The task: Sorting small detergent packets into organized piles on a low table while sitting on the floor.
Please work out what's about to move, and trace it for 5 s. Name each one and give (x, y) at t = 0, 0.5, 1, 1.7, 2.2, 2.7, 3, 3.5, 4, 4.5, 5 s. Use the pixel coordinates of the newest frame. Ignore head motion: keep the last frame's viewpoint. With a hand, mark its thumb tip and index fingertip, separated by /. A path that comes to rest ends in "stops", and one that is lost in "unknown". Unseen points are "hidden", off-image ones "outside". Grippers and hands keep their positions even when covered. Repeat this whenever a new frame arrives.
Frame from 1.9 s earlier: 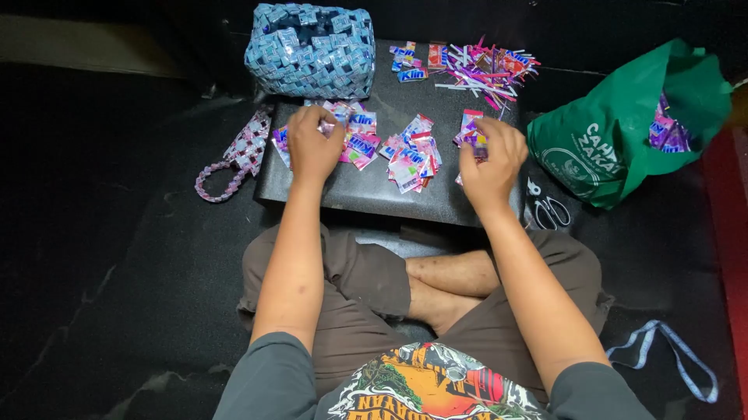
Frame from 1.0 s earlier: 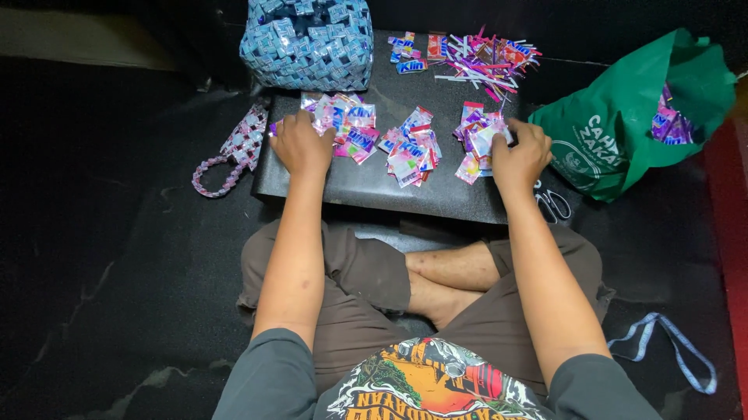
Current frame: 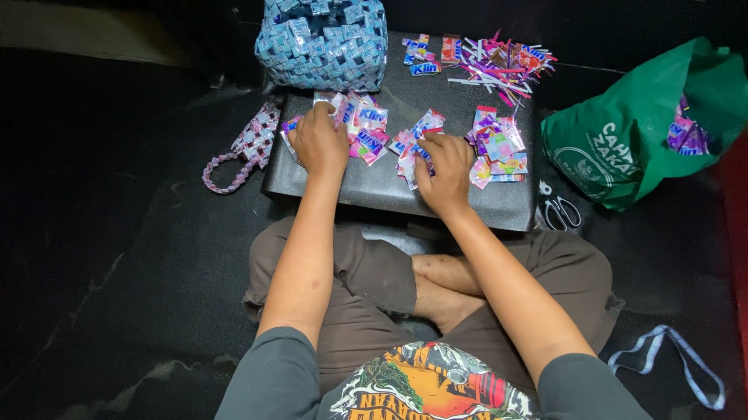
pink Klin packet: (331, 110) (415, 145) (401, 140) (430, 160) (429, 159) (429, 159) (429, 159) (429, 159) (429, 159) hidden hidden
pale pink packet with green patch: hidden hidden (427, 149) (504, 136) (497, 137) stops
light pink Klin packet: (373, 117) (373, 117) (373, 117) (373, 117) (373, 117) (373, 117) (363, 110) (430, 128) (440, 138) (432, 150) (432, 150)
pale pink packet with green patch: hidden hidden hidden hidden hidden hidden hidden (342, 112) (342, 112) (337, 112) (387, 125)
left hand: (342, 129)/(331, 115) (398, 151)/(400, 141) (390, 145)/(395, 134) (419, 157)/(420, 151) (357, 119)/(349, 110) (370, 123)/(356, 107) (368, 114)/(359, 113) (424, 141)/(422, 134) (339, 107)/(335, 98) (335, 129)/(317, 117) (370, 122)/(368, 113)
right hand: (416, 155)/(418, 142) (426, 152)/(433, 136) (455, 142)/(447, 152) (529, 133)/(530, 141) (510, 139)/(525, 124) (442, 157)/(453, 140) (443, 159)/(451, 144) (448, 141)/(447, 142) (455, 150)/(457, 158) (446, 158)/(458, 173) (427, 158)/(432, 155)

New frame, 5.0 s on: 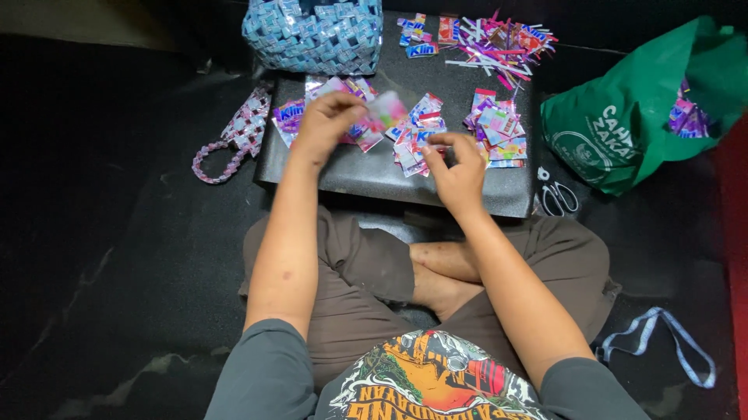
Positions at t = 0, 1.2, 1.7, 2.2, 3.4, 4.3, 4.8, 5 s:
pale pink packet with green patch: (383, 112) (497, 121) (496, 119) (492, 121) (492, 121) (492, 121) hidden hidden
pale pink packet with green patch: hidden (330, 93) (330, 93) (329, 98) (410, 112) (380, 96) (429, 125) (492, 106)
left hand: (365, 109)/(363, 99) (322, 109)/(310, 102) (321, 112)/(306, 103) (337, 105)/(314, 96) (401, 125)/(391, 118) (376, 108)/(362, 108) (405, 123)/(400, 113) (353, 111)/(344, 105)
right hand: (426, 146)/(431, 143) (500, 130)/(531, 106) (492, 126)/(508, 109) (482, 127)/(488, 110) (413, 134)/(418, 131) (515, 45)/(511, 23) (444, 113)/(445, 110) (505, 104)/(505, 100)

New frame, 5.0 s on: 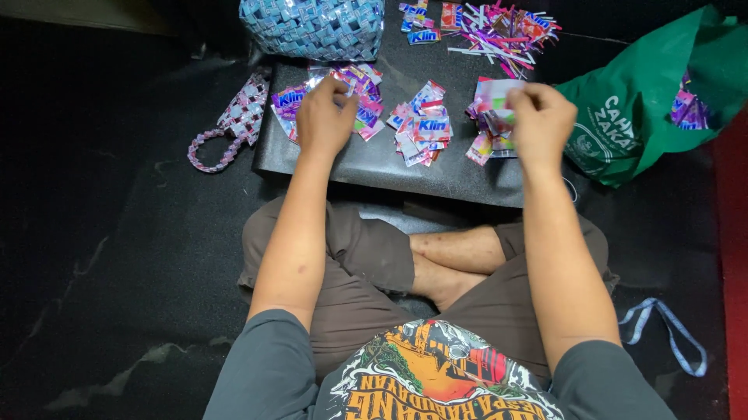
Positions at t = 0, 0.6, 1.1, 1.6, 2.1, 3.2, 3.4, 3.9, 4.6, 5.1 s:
pale pink packet with green patch: (499, 96) (504, 115) (511, 113) (511, 113) (511, 113) (511, 113) (511, 113) (511, 113) (511, 113) hidden
red and white Klin packet: hidden hidden (333, 93) (451, 120) (439, 123) (439, 126) hidden hidden hidden hidden
purple packet with yellow patch: hidden hidden hidden (339, 87) (334, 89) (412, 99) (437, 118) (410, 87) (438, 121) (504, 117)
bright pink Klin packet: hidden hidden hidden hidden hidden hidden hidden (451, 121) (436, 130) (436, 130)
left hand: (356, 99)/(347, 93) (352, 109)/(326, 87) (343, 92)/(336, 90) (443, 136)/(435, 120) (337, 99)/(321, 83) (391, 103)/(384, 96) (416, 119)/(411, 113) (388, 91)/(381, 89) (420, 119)/(415, 111) (360, 111)/(342, 93)
right hand: (511, 94)/(511, 90) (520, 121)/(539, 106) (488, 133)/(497, 123) (455, 132)/(457, 136) (445, 138)/(454, 122) (459, 131)/(463, 118) (449, 129)/(452, 117) (466, 127)/(466, 116) (456, 124)/(456, 119) (518, 126)/(525, 120)

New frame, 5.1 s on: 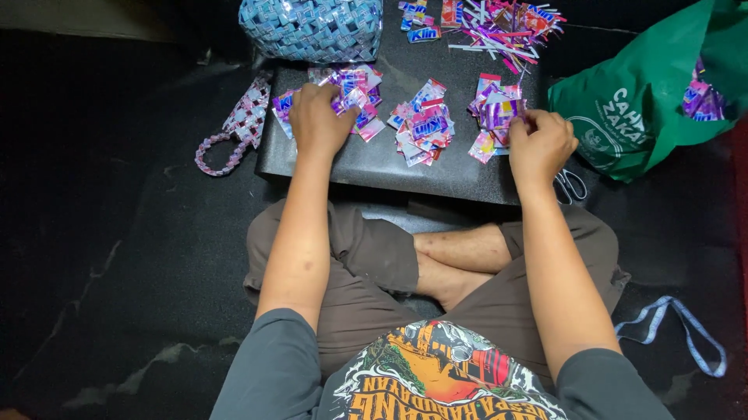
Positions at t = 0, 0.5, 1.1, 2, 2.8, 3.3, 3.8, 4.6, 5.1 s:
bright pink Klin packet: (346, 98) (371, 102) (440, 122) (432, 122) (432, 122) (432, 122) (432, 122) (432, 122) hidden
bright pink Klin packet: hidden hidden (353, 86) (359, 83) (444, 119) (442, 123) (450, 129) (455, 117) (432, 127)
purple packet with yellow patch: hidden hidden hidden hidden hidden hidden (440, 136) (403, 92) (419, 106)
left hand: (357, 112)/(338, 94) (366, 96)/(359, 91) (435, 112)/(447, 101) (353, 105)/(343, 98) (428, 128)/(426, 124) (432, 137)/(437, 121) (448, 147)/(445, 133) (385, 96)/(379, 88) (401, 106)/(397, 101)
right hand: (518, 122)/(525, 116) (499, 120)/(501, 116) (454, 126)/(459, 119) (446, 133)/(455, 122) (447, 135)/(464, 112) (446, 134)/(464, 117) (457, 130)/(461, 126) (474, 126)/(474, 125) (465, 118)/(461, 114)

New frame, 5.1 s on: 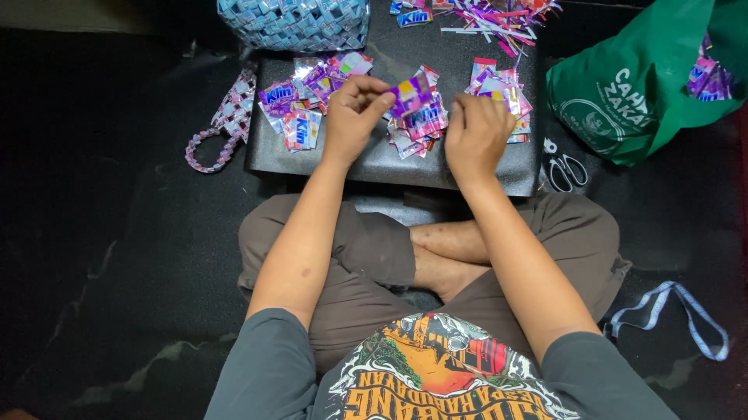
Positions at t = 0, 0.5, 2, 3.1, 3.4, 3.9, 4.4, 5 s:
purple packet with yellow patch: (409, 96) (466, 98) (503, 101) hidden hidden hidden hidden hidden
purple packet with yellow patch: (324, 84) (324, 84) (423, 90) (511, 102) (505, 102) stops
pale pink packet with green patch: (354, 65) (354, 65) (354, 65) (354, 65) (354, 65) (354, 65) (349, 66) (432, 109)
left hand: (391, 96)/(386, 91) (390, 95)/(383, 72) (399, 101)/(391, 100) (337, 92)/(327, 73) (330, 92)/(323, 67) (361, 89)/(347, 63) (344, 77)/(345, 61) (410, 114)/(416, 115)
right hand: (459, 107)/(454, 102) (490, 105)/(491, 98) (442, 107)/(444, 100) (529, 110)/(532, 103) (524, 106)/(534, 107) (501, 117)/(507, 114) (484, 127)/(483, 127) (447, 104)/(445, 98)

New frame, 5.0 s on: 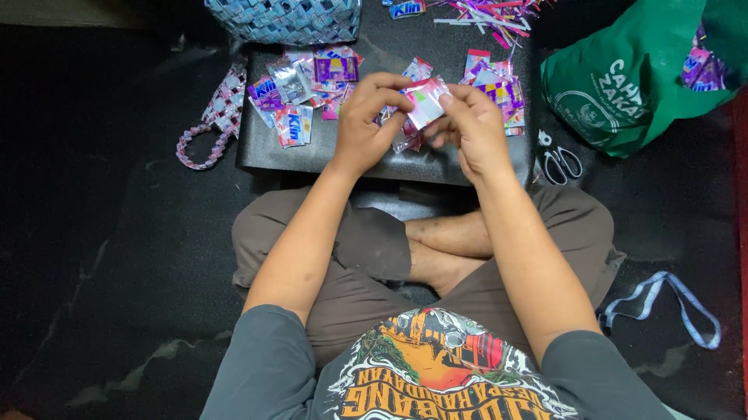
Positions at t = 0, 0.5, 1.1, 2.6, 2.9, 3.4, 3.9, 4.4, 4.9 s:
pale pink packet with green patch: (425, 103) (508, 89) (502, 91) (502, 89) (502, 89) (502, 89) hidden hidden hidden
purple packet with yellow patch: (337, 68) (337, 68) (340, 86) (386, 85) (369, 67) (409, 99) (503, 93) stops
bright pink Klin packet: hidden hidden hidden (436, 73) (420, 103) (415, 114) (415, 114) (415, 114) hidden
purple and pink Klin packet: hidden hidden (329, 67) (329, 67) (329, 67) (329, 67) (329, 67) (334, 75) (410, 101)
left hand: (403, 108)/(409, 109) (360, 119)/(363, 86) (342, 97)/(335, 83) (389, 104)/(375, 77) (362, 84)/(351, 61) (392, 107)/(389, 84) (336, 86)/(314, 73) (339, 93)/(328, 87) (394, 101)/(402, 104)
right hand: (441, 97)/(439, 91) (521, 95)/(523, 99) (502, 100)/(515, 78) (459, 77)/(459, 78) (439, 92)/(440, 93) (421, 102)/(423, 89) (519, 92)/(525, 83) (515, 92)/(529, 77) (440, 109)/(432, 110)

